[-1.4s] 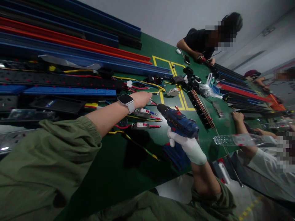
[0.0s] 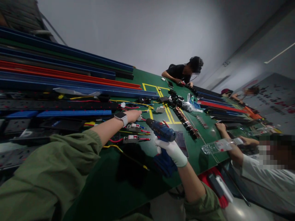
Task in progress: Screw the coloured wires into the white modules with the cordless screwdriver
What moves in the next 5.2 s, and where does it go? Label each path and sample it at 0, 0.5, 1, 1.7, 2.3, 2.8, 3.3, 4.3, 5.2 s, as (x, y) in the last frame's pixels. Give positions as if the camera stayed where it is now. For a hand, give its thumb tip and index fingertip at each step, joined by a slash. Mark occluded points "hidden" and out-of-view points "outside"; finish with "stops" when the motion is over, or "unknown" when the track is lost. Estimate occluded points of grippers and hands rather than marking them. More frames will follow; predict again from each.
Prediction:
blue cordless screwdriver: (162, 136) (163, 137) (163, 137) (162, 136) (189, 107) (183, 109) stops
white module: (159, 110) (159, 110) (159, 110) (159, 110) (159, 110) (159, 110) (159, 110) (143, 103) (141, 107)
left hand: (135, 119)/(140, 116) (135, 119)/(140, 115) (136, 120)/(140, 116) (135, 119)/(139, 116) (135, 118)/(139, 115) (136, 119)/(139, 115) (140, 112)/(137, 110) (134, 109)/(135, 108) (134, 110)/(136, 109)
right hand: (156, 141)/(156, 137) (156, 141)/(155, 137) (156, 140)/(155, 135) (156, 141)/(155, 139) (184, 106)/(186, 109) (178, 108)/(177, 107) unknown

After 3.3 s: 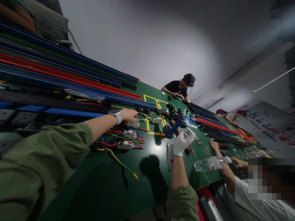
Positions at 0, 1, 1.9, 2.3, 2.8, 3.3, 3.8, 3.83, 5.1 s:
blue cordless screwdriver: (178, 122) (178, 122) (178, 122) (178, 122) (177, 122) (174, 121) (158, 132) (158, 132) (154, 131)
white module: (157, 120) (142, 112) (139, 115) stops
left hand: (138, 120)/(135, 118) (133, 116)/(134, 116) (133, 118)/(135, 117) (140, 118)/(140, 116) stops

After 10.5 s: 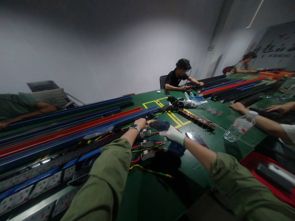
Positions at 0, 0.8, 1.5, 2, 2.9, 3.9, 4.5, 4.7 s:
right hand: (160, 134)/(158, 131) (160, 134)/(157, 129) (160, 135)/(164, 135) stops

